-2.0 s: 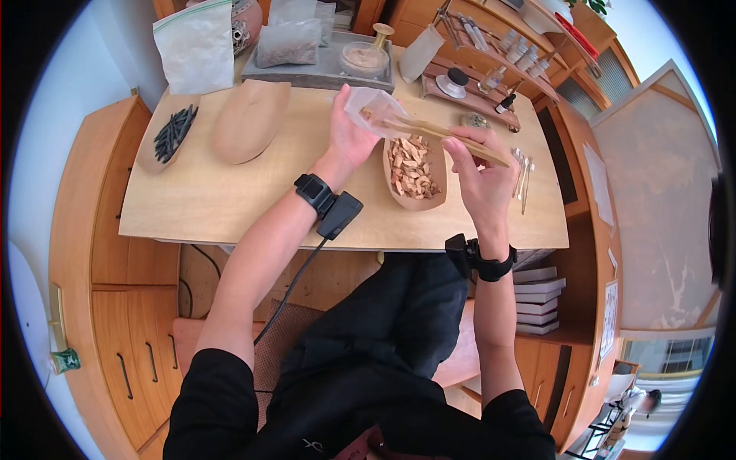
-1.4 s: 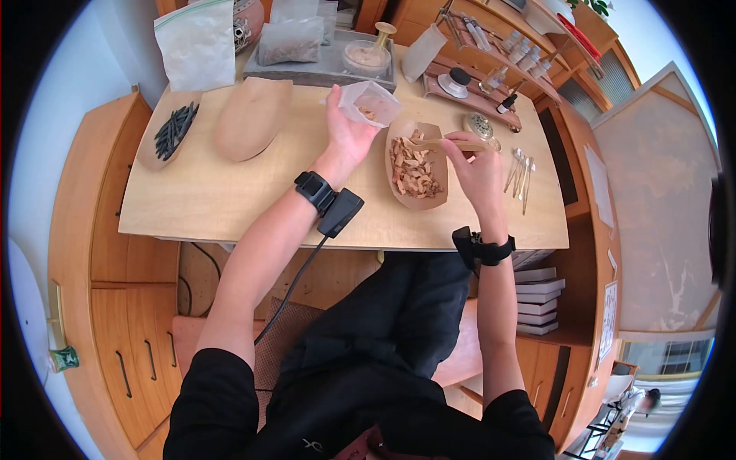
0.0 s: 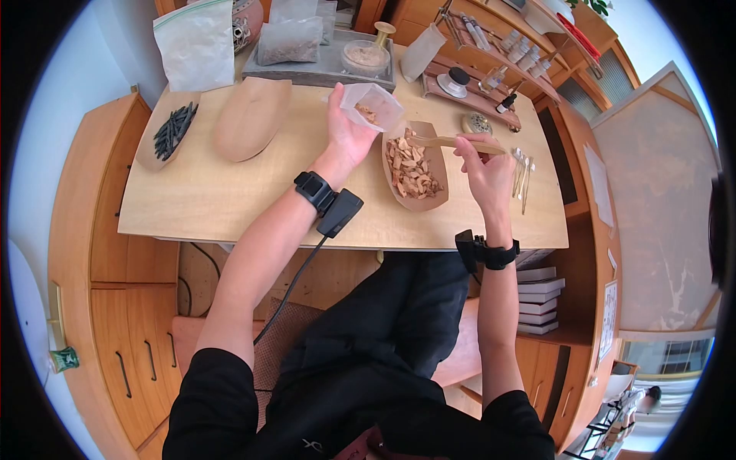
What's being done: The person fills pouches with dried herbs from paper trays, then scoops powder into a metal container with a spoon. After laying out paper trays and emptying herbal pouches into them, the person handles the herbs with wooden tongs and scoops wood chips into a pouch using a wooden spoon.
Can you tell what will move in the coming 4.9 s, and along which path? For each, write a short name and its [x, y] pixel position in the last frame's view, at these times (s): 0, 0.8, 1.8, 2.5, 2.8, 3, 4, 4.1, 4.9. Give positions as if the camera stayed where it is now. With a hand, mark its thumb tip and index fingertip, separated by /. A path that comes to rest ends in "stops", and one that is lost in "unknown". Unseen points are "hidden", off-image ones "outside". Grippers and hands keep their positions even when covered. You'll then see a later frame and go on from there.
wooden tongs: [457, 143] [449, 144] [457, 138] [446, 147] [441, 151] [441, 157] [451, 141] [448, 142] [447, 149]
right hand: [455, 140]/[457, 141] [448, 142]/[449, 142] [458, 135]/[459, 133] [445, 141]/[446, 144] [440, 149]/[440, 148] [433, 159]/[438, 153] [452, 136]/[452, 141] [447, 136]/[446, 139] [444, 142]/[446, 150]

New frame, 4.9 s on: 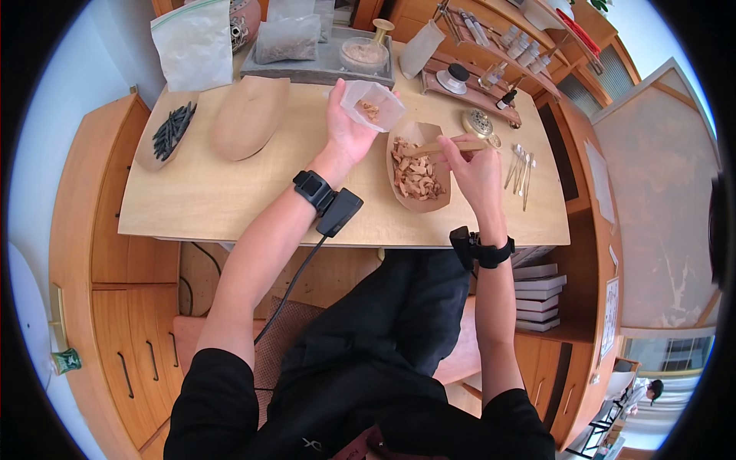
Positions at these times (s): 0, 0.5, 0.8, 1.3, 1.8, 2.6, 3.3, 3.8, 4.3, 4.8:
wooden tongs: [446, 146] [442, 145] [438, 147] [445, 141] [437, 144] [443, 145] [468, 145] [431, 137] [455, 184] [457, 163]
right hand: [443, 139]/[445, 147] [437, 140]/[440, 146] [428, 145]/[438, 144] [439, 135]/[444, 140] [430, 141]/[437, 144] [440, 146]/[444, 142] [467, 151]/[470, 137] [427, 148]/[432, 131] [448, 186]/[451, 180] [452, 163]/[455, 157]

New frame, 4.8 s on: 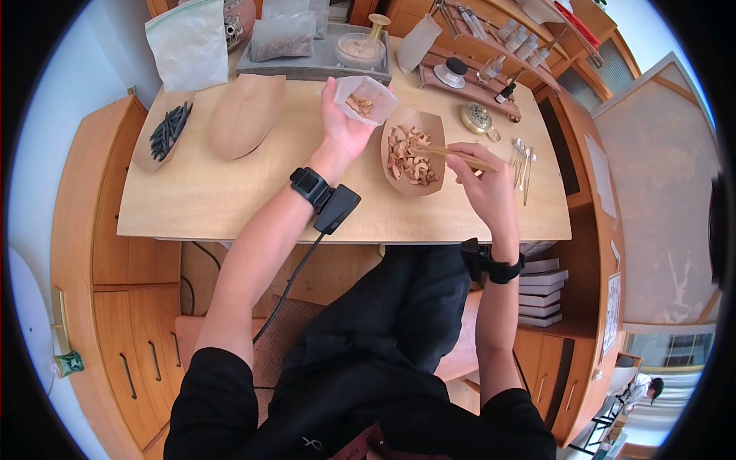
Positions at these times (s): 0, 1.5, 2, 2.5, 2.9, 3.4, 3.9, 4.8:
wooden tongs: [455, 156] [427, 134] [449, 151] [442, 149] [433, 146] [450, 146] [432, 139] [421, 130]
right hand: [450, 157]/[453, 151] [423, 142]/[429, 123] [445, 154]/[450, 143] [437, 152]/[441, 143] [429, 141]/[430, 138] [446, 148]/[447, 140] [430, 153]/[433, 135] [409, 140]/[414, 120]

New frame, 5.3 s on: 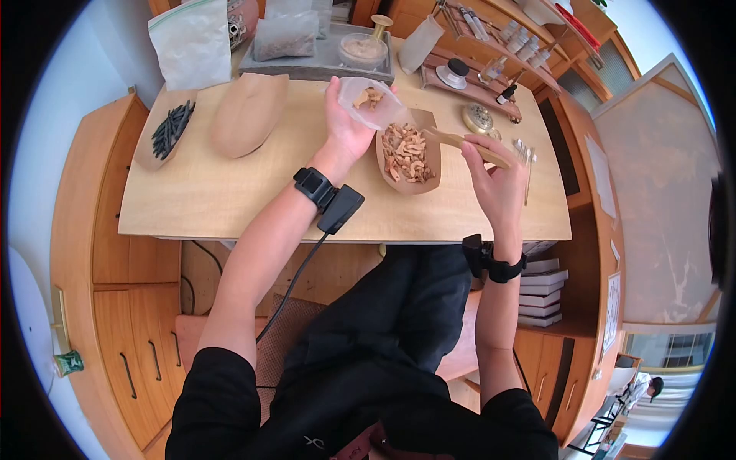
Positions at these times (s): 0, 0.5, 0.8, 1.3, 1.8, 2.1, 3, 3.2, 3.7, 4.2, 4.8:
wooden tongs: [467, 145] [451, 161] [455, 156] [451, 156] [449, 154] [452, 150] [455, 149] [450, 151] [463, 141] [451, 142] [442, 152]
right hand: [465, 149]/[469, 140] [452, 167]/[452, 155] [454, 161]/[454, 150] [452, 161]/[450, 150] [452, 156]/[451, 144] [451, 155]/[449, 144] [452, 154]/[450, 143] [450, 156]/[447, 145] [466, 134]/[465, 135] [457, 134]/[457, 140] [437, 156]/[441, 149]

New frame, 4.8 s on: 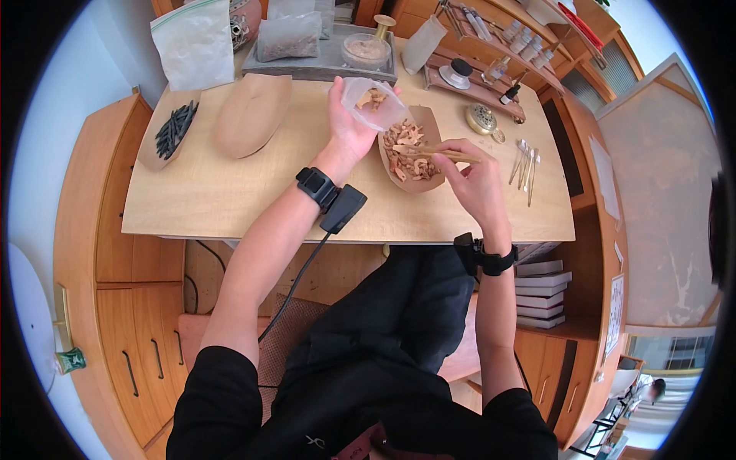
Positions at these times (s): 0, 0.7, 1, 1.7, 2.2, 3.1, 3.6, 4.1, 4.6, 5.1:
wooden tongs: [444, 153] [443, 152] [445, 150] [454, 142] [459, 147] [467, 130] [454, 144] [439, 142] [462, 149] [458, 157]
right hand: [439, 157]/[443, 149] [436, 158]/[438, 147] [444, 153]/[445, 144] [459, 138]/[457, 139] [461, 145]/[460, 142] [463, 140]/[468, 125] [453, 142]/[453, 140] [439, 145]/[439, 142] [462, 146]/[463, 145] [460, 153]/[458, 154]

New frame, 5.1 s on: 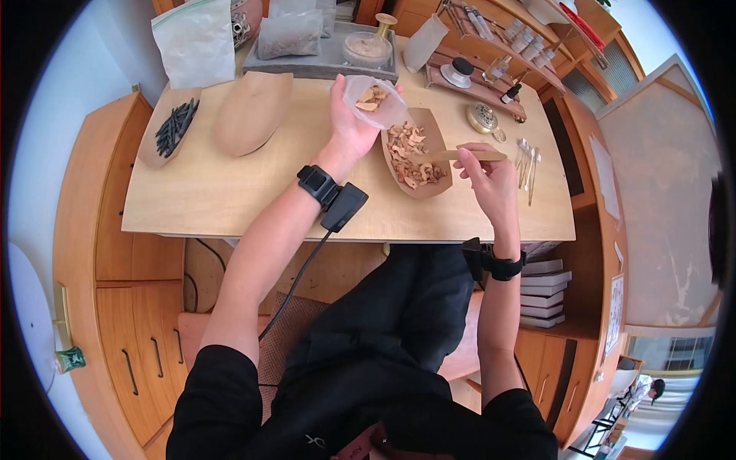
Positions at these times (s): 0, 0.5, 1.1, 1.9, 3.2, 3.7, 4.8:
wooden tongs: [460, 155] [452, 154] [451, 151] [455, 146] [452, 149] [479, 142] [457, 137]
right hand: [462, 152]/[460, 153] [451, 159]/[451, 151] [450, 153]/[449, 146] [455, 145]/[454, 143] [449, 148]/[451, 146] [474, 143]/[475, 136] [459, 130]/[458, 131]

